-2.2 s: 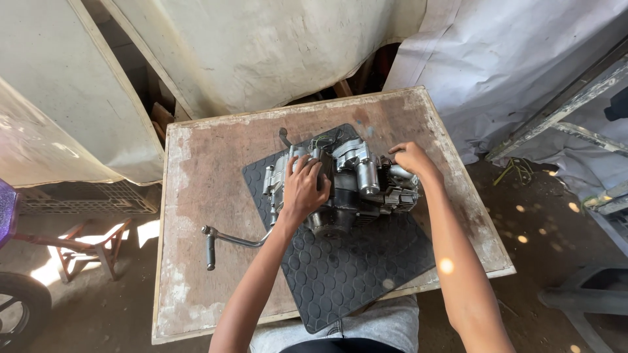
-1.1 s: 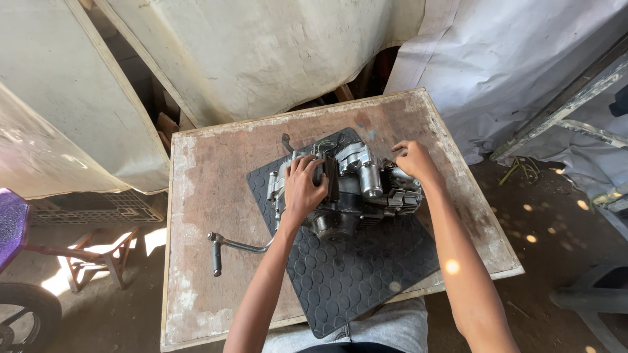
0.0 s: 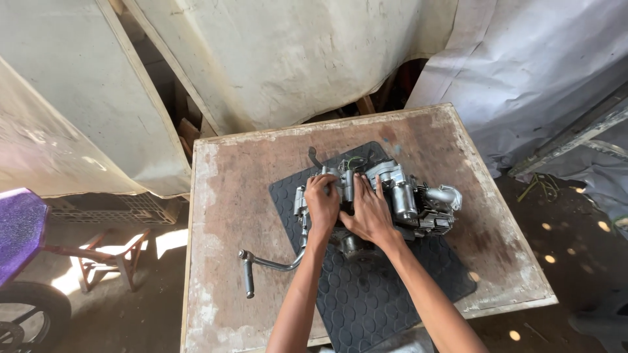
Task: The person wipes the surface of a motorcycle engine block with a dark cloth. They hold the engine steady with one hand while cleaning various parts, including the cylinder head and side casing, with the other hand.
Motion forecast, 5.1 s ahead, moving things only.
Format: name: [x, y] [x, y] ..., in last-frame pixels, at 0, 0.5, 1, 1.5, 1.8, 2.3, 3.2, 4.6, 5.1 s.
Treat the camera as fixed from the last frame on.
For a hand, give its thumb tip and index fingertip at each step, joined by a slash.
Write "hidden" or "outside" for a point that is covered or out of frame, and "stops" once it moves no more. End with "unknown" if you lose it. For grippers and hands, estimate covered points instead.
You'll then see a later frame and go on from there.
left hand: [332, 183]/[339, 182] [335, 184]/[341, 183] [336, 185]/[343, 185] [344, 190]/[353, 191] [341, 192]/[348, 193] [340, 190]/[346, 193] [339, 191]/[343, 194] [341, 177]/[343, 172] [342, 179]/[346, 174]
right hand: [341, 212]/[354, 177] [341, 202]/[358, 172] [346, 200]/[360, 174] [351, 200]/[369, 170] [347, 201]/[362, 174] [347, 197]/[359, 174] stops

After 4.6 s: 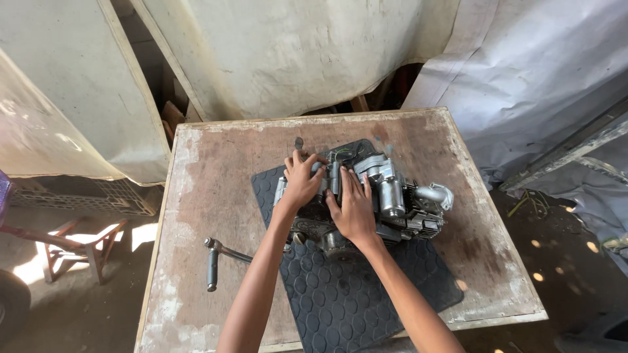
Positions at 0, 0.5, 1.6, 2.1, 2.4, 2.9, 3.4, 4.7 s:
left hand: [324, 169]/[327, 163] [325, 170]/[329, 165] [329, 173]/[328, 168] [315, 170]/[322, 166] [269, 180]/[274, 168] [307, 186]/[313, 169] [305, 187]/[313, 170] [320, 165]/[313, 160]
right hand: [327, 191]/[340, 168] [328, 190]/[340, 169] [324, 189]/[341, 168] [319, 188]/[337, 168] [315, 186]/[332, 169] [308, 191]/[325, 172] [301, 214]/[324, 181] [297, 247]/[319, 200]

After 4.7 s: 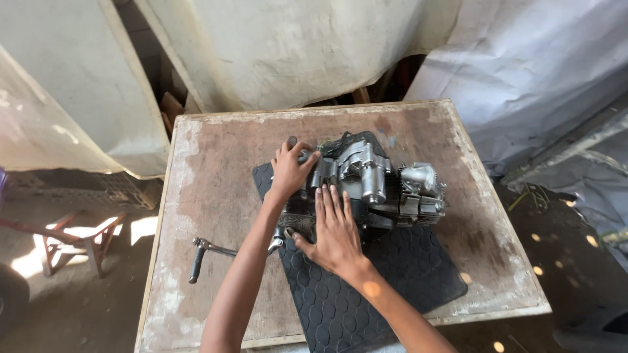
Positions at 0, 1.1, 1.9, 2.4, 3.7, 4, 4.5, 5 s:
dark olive cloth: [334, 203] [333, 195] [352, 191] [353, 189] hidden hidden hidden hidden
right hand: [295, 238]/[318, 191] [319, 214]/[338, 189] [321, 211]/[342, 183] [325, 207]/[345, 186] [323, 206]/[345, 185] [322, 204]/[347, 183] [332, 206]/[355, 183] [329, 214]/[350, 188]

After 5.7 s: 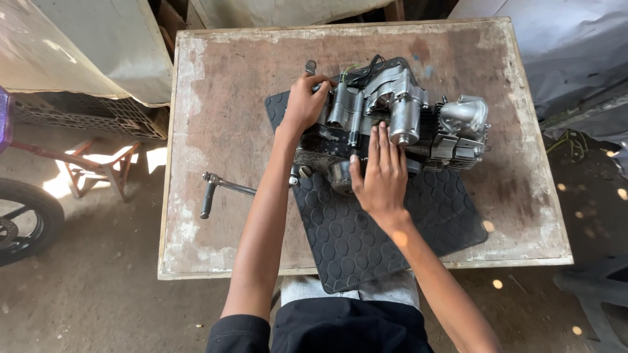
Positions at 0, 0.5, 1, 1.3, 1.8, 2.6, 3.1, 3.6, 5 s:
right hand: [354, 158]/[372, 130] [349, 153]/[372, 125] [353, 144]/[373, 119] [357, 169]/[376, 140] [355, 159]/[384, 129] [394, 147]/[414, 129] [378, 158]/[401, 139] [380, 153]/[406, 137] [384, 147]/[413, 129]

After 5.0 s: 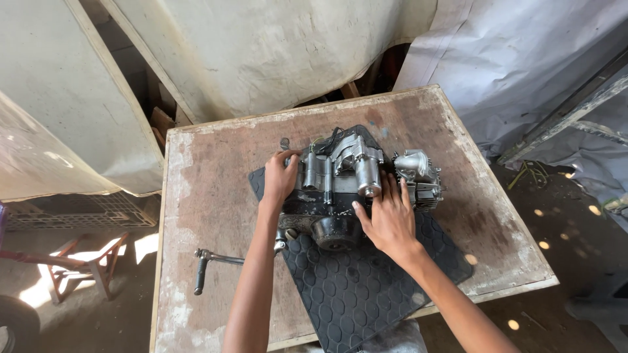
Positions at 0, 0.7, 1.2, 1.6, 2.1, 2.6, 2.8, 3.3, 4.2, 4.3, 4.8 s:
dark olive cloth: hidden hidden hidden [380, 205] [347, 216] [315, 202] [315, 202] [316, 203] [314, 179] stops
left hand: [295, 157]/[304, 153] [295, 158]/[304, 153] [295, 158]/[304, 155] [293, 159]/[302, 154] [295, 158]/[296, 157] [291, 159]/[298, 154] [287, 157]/[293, 151] [292, 196]/[290, 183] [326, 178]/[311, 160] [326, 198]/[320, 173] [303, 203]/[316, 181]
right hand: [355, 203]/[378, 184] [348, 196]/[377, 172] [357, 202]/[380, 180] [372, 215]/[377, 199] [349, 233]/[342, 210] [341, 142]/[345, 131] [341, 143]/[345, 134] [342, 147]/[346, 137] [343, 144]/[350, 137] stops

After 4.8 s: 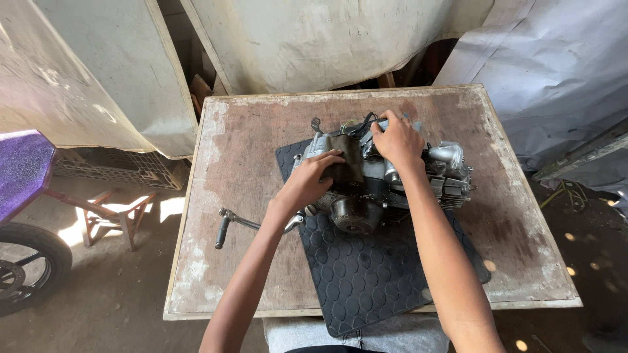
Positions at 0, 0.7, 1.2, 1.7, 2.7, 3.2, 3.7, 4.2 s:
dark olive cloth: [345, 160] [337, 142] [320, 154] [341, 134] [335, 143] [339, 148] [338, 153] [320, 156]
left hand: [328, 180]/[344, 160] [338, 123]/[330, 126] [327, 116]/[327, 112] [347, 94]/[348, 93] [316, 158]/[326, 153] [319, 131]/[322, 108] [364, 155]/[340, 129] [342, 155]/[314, 138]

